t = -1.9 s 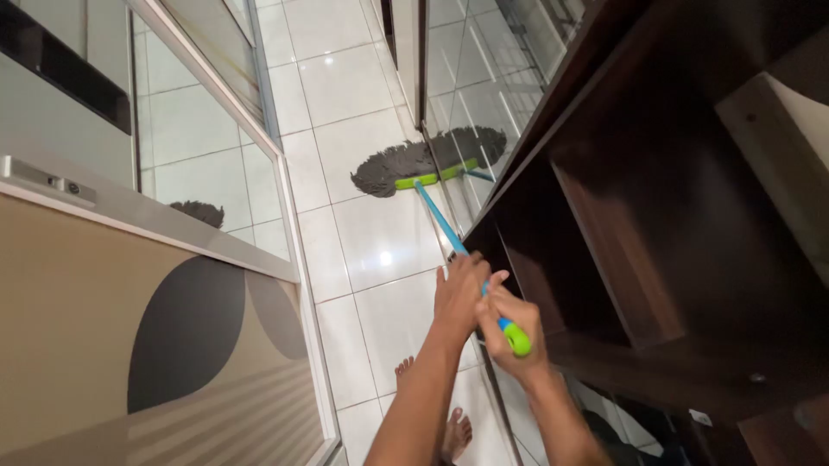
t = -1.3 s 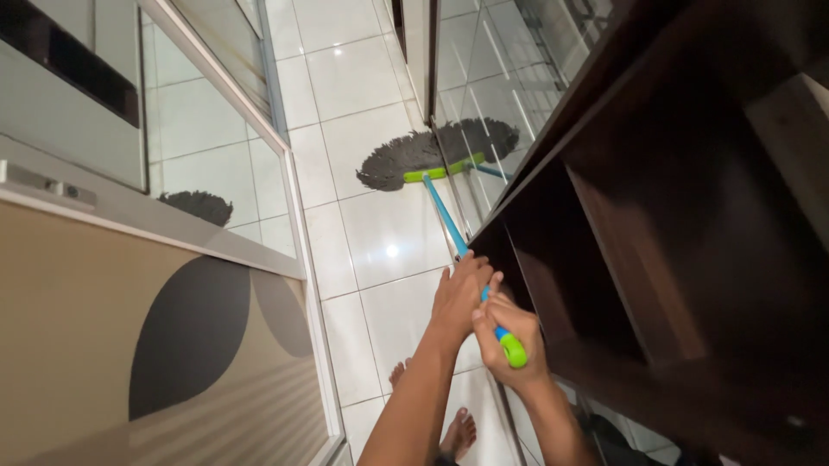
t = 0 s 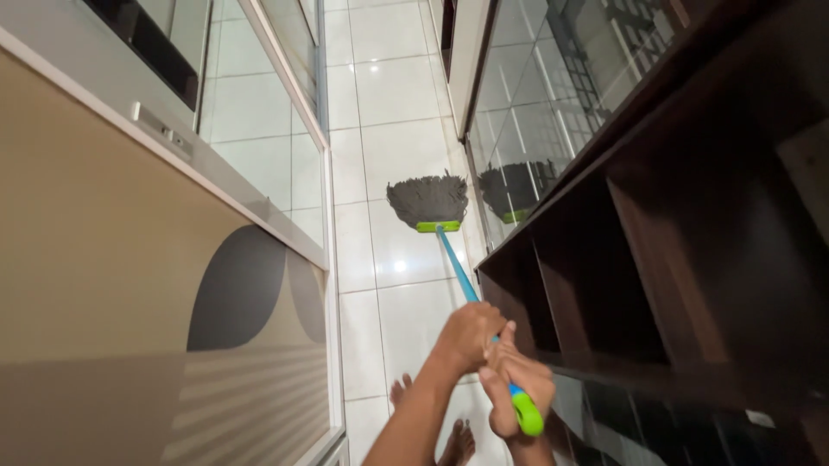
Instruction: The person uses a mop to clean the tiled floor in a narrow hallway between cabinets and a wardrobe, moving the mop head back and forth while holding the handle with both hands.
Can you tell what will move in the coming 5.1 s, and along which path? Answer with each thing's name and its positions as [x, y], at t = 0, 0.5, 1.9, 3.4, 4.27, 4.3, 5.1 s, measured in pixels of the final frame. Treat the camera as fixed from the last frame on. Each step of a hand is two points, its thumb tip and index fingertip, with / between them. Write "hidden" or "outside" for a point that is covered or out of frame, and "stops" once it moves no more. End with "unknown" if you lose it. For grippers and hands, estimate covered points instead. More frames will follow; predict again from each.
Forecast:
string mop with blue handle and green fittings: [455, 261] [414, 260] [360, 333] [367, 410] outside outside [369, 441]
left hand: [511, 331]/[497, 335] [459, 331]/[448, 337] [421, 359]/[409, 358] outside/[411, 432] outside outside outside/[416, 463]
right hand: [490, 368]/[499, 388] [427, 363]/[441, 382] [379, 383]/[395, 396] outside outside outside outside

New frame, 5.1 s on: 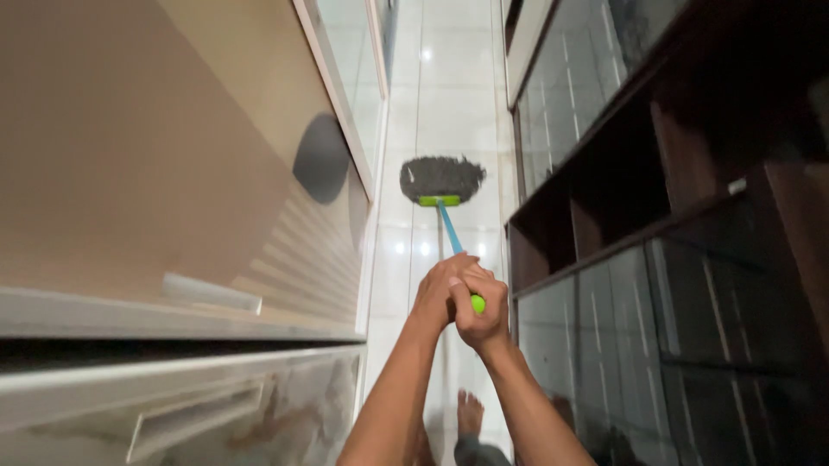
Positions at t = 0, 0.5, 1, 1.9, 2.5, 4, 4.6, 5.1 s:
string mop with blue handle and green fittings: [448, 225] [458, 189] [476, 185] [522, 167] [526, 155] [532, 157] [505, 165] [424, 177]
left hand: [483, 280]/[472, 267] [494, 250]/[477, 252] [503, 270]/[492, 245] [555, 228]/[549, 222] [550, 207]/[541, 213] [564, 225]/[551, 227] [523, 241]/[509, 244] [444, 242]/[436, 250]
right hand: [459, 283]/[464, 297] [461, 264]/[467, 278] [484, 272]/[490, 285] [543, 225]/[543, 239] [545, 196]/[544, 213] [554, 218]/[556, 231] [494, 252]/[500, 263] [409, 273]/[420, 283]

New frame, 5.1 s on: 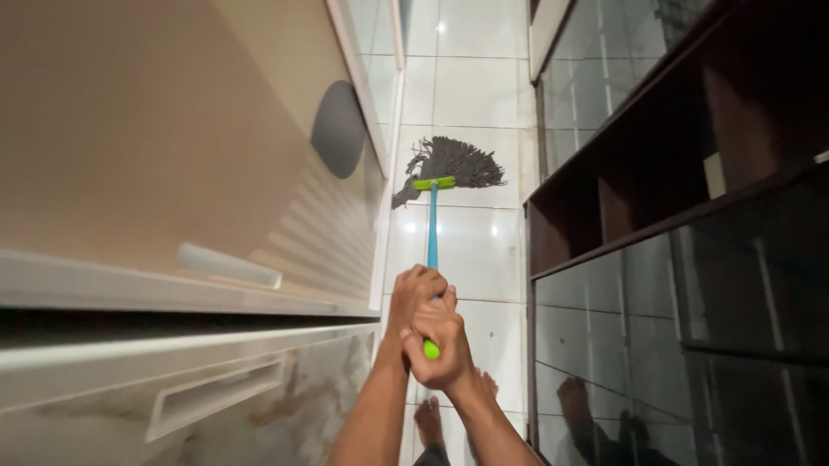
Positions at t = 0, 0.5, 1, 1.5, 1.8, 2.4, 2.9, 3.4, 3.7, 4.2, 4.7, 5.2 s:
string mop with blue handle and green fittings: [433, 224] [417, 195] [430, 186] [437, 213] [429, 199] [425, 167] [435, 130] [438, 183] [419, 219] [406, 245] [413, 254] [405, 284]
left hand: [451, 292]/[442, 300] [454, 275]/[450, 272] [474, 265]/[459, 267] [478, 293]/[470, 299] [474, 269]/[466, 273] [468, 232]/[451, 235] [472, 208]/[466, 189] [478, 258]/[461, 257] [471, 278]/[446, 288] [438, 321]/[424, 322] [454, 333]/[435, 342] [436, 374]/[421, 372]
right hand: [412, 336]/[423, 349] [434, 301]/[441, 310] [450, 285]/[453, 294] [451, 317]/[456, 329] [448, 281]/[455, 294] [434, 240]/[444, 252] [450, 205]/[456, 210] [449, 266]/[458, 277] [432, 293]/[445, 307] [400, 348]/[412, 358] [412, 372]/[426, 384] [395, 416]/[404, 426]

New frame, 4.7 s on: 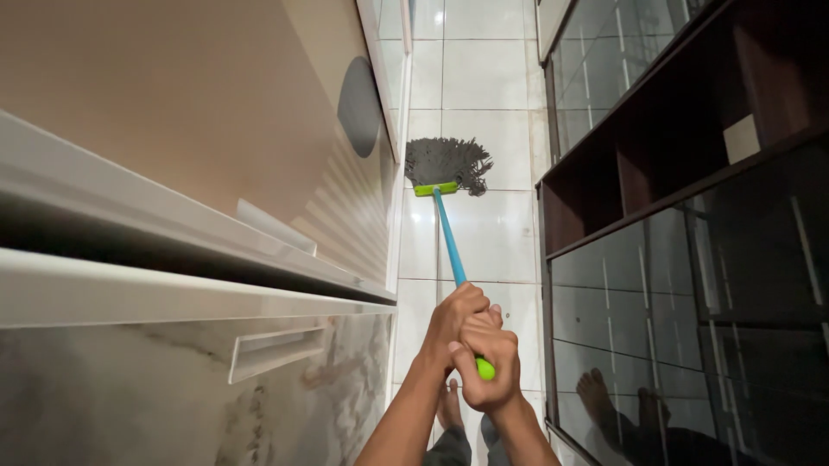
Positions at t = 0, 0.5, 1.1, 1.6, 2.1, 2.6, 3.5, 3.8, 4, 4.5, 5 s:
string mop with blue handle and green fittings: [448, 236] [442, 266] [446, 259] [471, 246] [480, 243] [512, 284] [558, 215] [573, 226] [574, 245] [560, 255] [545, 261]
left hand: [489, 314]/[471, 323] [475, 353]/[460, 352] [458, 338]/[461, 319] [498, 307]/[482, 322] [506, 327]/[493, 320] [523, 351]/[517, 343] [569, 290]/[559, 278] [591, 291]/[583, 295] [594, 320]/[580, 325] [577, 321]/[562, 310] [557, 324]/[548, 303]
right hand: [457, 350]/[470, 361] [439, 393]/[449, 403] [436, 365]/[448, 376] [463, 354]/[474, 370] [477, 361]/[486, 374] [497, 395]/[505, 413] [559, 305]/[565, 317] [593, 329]/[601, 347] [597, 354]/[598, 371] [560, 342]/[567, 356] [552, 336]/[559, 352]

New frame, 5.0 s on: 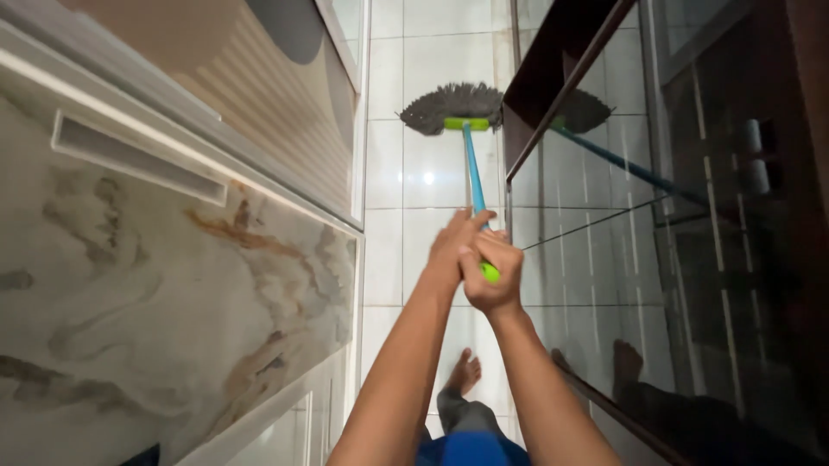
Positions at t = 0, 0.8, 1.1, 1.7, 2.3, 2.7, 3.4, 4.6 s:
string mop with blue handle and green fittings: [473, 167] [492, 163] [493, 147] [509, 150] [510, 134] [505, 147] [509, 155] [486, 255]
left hand: [499, 237]/[492, 216] [528, 231]/[513, 240] [513, 252]/[510, 222] [548, 235]/[533, 240] [543, 218]/[521, 223] [547, 228]/[522, 240] [547, 242]/[528, 242] [541, 344]/[520, 353]
right hand: [468, 247]/[477, 263] [495, 255]/[504, 271] [487, 259]/[495, 273] [526, 254]/[531, 268] [513, 228]/[526, 247] [516, 253]/[525, 270] [520, 254]/[529, 271] [504, 402]/[509, 417]

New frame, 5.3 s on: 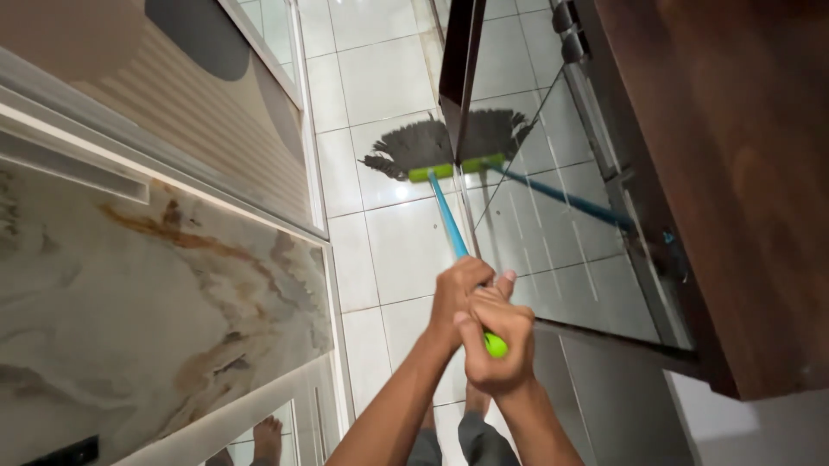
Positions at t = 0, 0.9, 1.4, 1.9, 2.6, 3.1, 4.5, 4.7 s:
string mop with blue handle and green fittings: [448, 217] [417, 241] [372, 276] [370, 260] [354, 246] [346, 262] [335, 249] [321, 275]
left hand: [507, 278]/[479, 293] [491, 301]/[473, 315] [440, 306]/[419, 331] [424, 330]/[414, 335] [408, 327]/[402, 320] [417, 325]/[408, 334] [401, 309]/[392, 320] [393, 344]/[387, 354]
right hand: [468, 317]/[482, 335] [463, 346]/[465, 361] [383, 372]/[399, 388] [375, 374]/[391, 382] [366, 392]/[374, 391] [373, 395]/[395, 398] [363, 366]/[379, 372] [345, 411]/[366, 417]

